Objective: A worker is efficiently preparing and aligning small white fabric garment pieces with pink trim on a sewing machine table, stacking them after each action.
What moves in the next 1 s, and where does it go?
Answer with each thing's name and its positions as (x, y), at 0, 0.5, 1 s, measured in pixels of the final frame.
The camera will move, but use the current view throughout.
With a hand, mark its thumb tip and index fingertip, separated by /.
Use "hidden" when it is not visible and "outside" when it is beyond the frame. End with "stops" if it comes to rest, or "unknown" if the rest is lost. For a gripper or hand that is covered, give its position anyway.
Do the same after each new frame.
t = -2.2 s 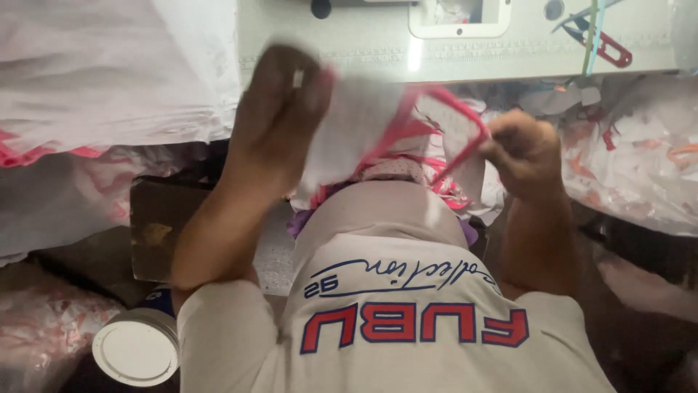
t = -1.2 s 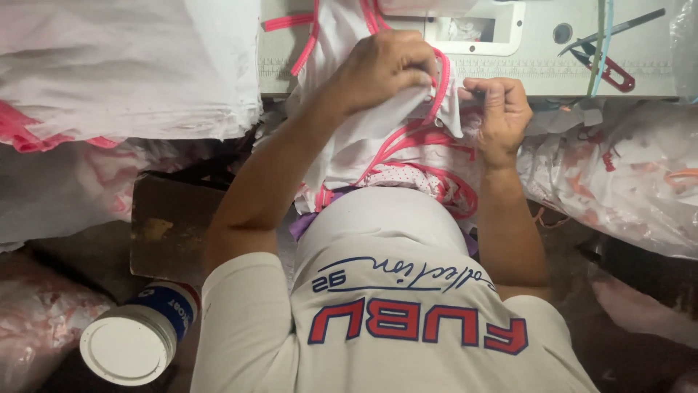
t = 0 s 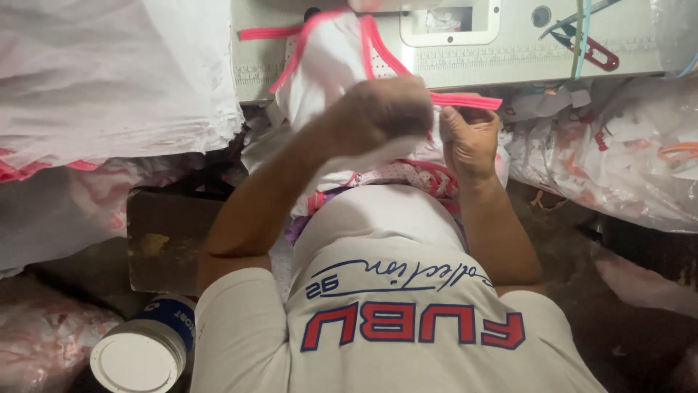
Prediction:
white dotted garment with pink trim: (344, 87) (324, 95) (325, 98)
left hand: (429, 123)/(428, 128) (431, 120)/(419, 120) (395, 104)/(408, 116)
right hand: (444, 108)/(448, 99) (427, 128)/(429, 115) (435, 124)/(421, 122)

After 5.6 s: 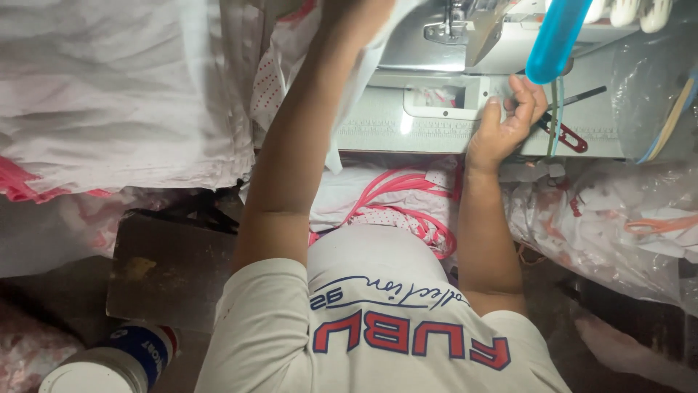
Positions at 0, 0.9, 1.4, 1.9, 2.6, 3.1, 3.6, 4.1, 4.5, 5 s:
white dotted garment with pink trim: (286, 76) (438, 142) (429, 155) (378, 135) (386, 138) (449, 201) (405, 237) (380, 164) (406, 126) (369, 156)
left hand: outside (466, 175)/(452, 170) (387, 152)/(384, 166) (343, 94)/(344, 103) (338, 98)/(330, 109) (427, 243)/(422, 234) (394, 230)/(413, 193) (385, 98)/(373, 101) (426, 88)/(430, 91) (457, 142)/(444, 140)
right hand: (497, 101)/(512, 80) (478, 178)/(483, 139) (530, 117)/(547, 113) (382, 164)/(393, 155) (502, 250)/(514, 241) (425, 239)/(437, 225) (394, 250)/(402, 219) (428, 163)/(424, 158) (457, 101)/(452, 93) (447, 122)/(443, 111)

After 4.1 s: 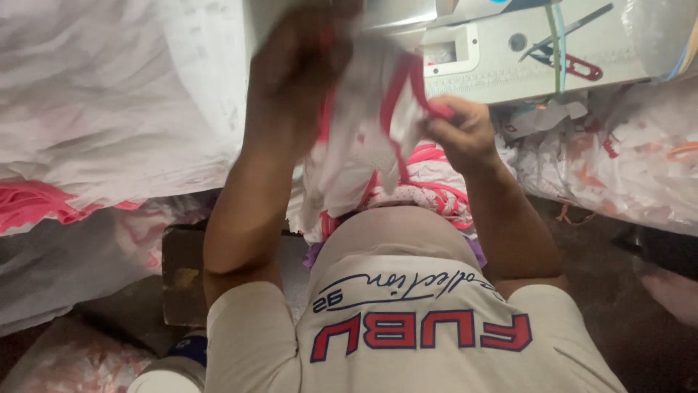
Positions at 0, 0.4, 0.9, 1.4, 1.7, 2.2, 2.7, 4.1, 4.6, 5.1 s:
white dotted garment with pink trim: (365, 126) (391, 86) (355, 121) (356, 126) (420, 104) (394, 106) (351, 82) (378, 54) (381, 46) (384, 52)
left hand: (347, 50)/(337, 57) (400, 40)/(403, 41) (435, 84)/(423, 86) (417, 93)/(406, 95) (411, 158)/(395, 153) (396, 113)/(381, 113) unknown
right hand: (419, 119)/(416, 115) (439, 49)/(434, 43) (430, 72)/(425, 62) (418, 124)/(428, 113) (434, 71)/(435, 83) (400, 131)/(398, 113) (397, 163)/(397, 153) (421, 56)/(415, 48) (408, 63)/(405, 58) (425, 54)/(423, 56)

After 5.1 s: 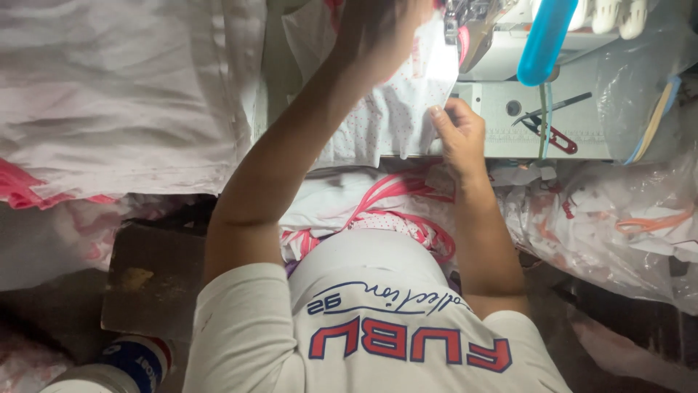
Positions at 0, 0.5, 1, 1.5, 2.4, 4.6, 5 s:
white dotted garment with pink trim: (398, 98) (378, 59) (371, 93) (368, 100) (403, 97) hidden hidden
left hand: (396, 12)/(401, 27) (412, 91)/(405, 97) (430, 146)/(414, 130) (397, 150)/(390, 145) (413, 65)/(416, 35) (79, 320)/(41, 266) outside
right hand: (435, 108)/(431, 108) (493, 76)/(483, 83) (476, 136)/(431, 122) (412, 147)/(424, 146) (423, 150)/(426, 140) (352, 156)/(368, 142) (410, 118)/(408, 111)

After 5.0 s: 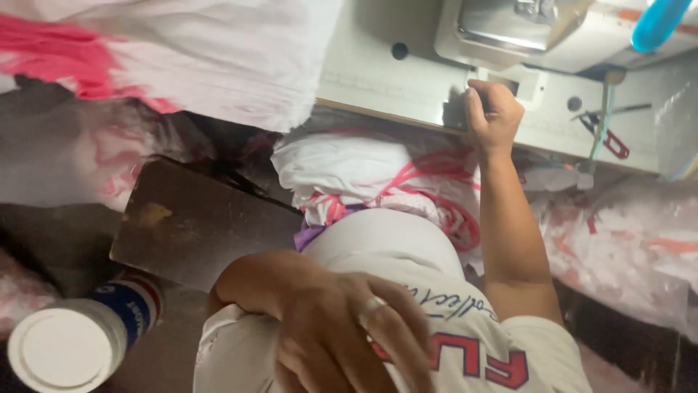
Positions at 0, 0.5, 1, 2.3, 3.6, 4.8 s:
left hand: (269, 292)/(263, 277) (492, 349)/(504, 353) (403, 158)/(395, 158) outside (410, 100)/(400, 85) (468, 97)/(464, 96)
right hand: (467, 91)/(466, 84) (475, 156)/(473, 152) (487, 168)/(489, 171) (468, 69)/(467, 72) (466, 65)/(471, 72) (467, 108)/(451, 106)

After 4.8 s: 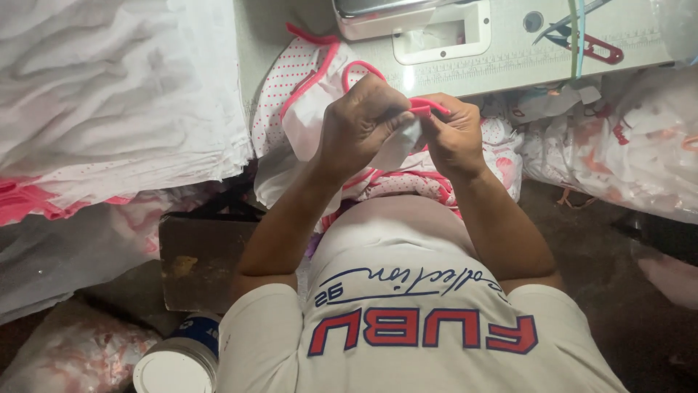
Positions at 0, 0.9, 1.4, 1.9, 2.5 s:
white dotted garment with pink trim: (311, 115) (311, 111) (302, 109) (330, 163) (297, 46)
left hand: (412, 111)/(407, 112) (402, 111)/(392, 110) (381, 125)/(369, 126) (306, 127)/(307, 127) outside
right hand: (422, 112)/(409, 109) (391, 154)/(389, 135) (403, 138)/(415, 137) (353, 166)/(333, 171) (413, 48)/(404, 37)

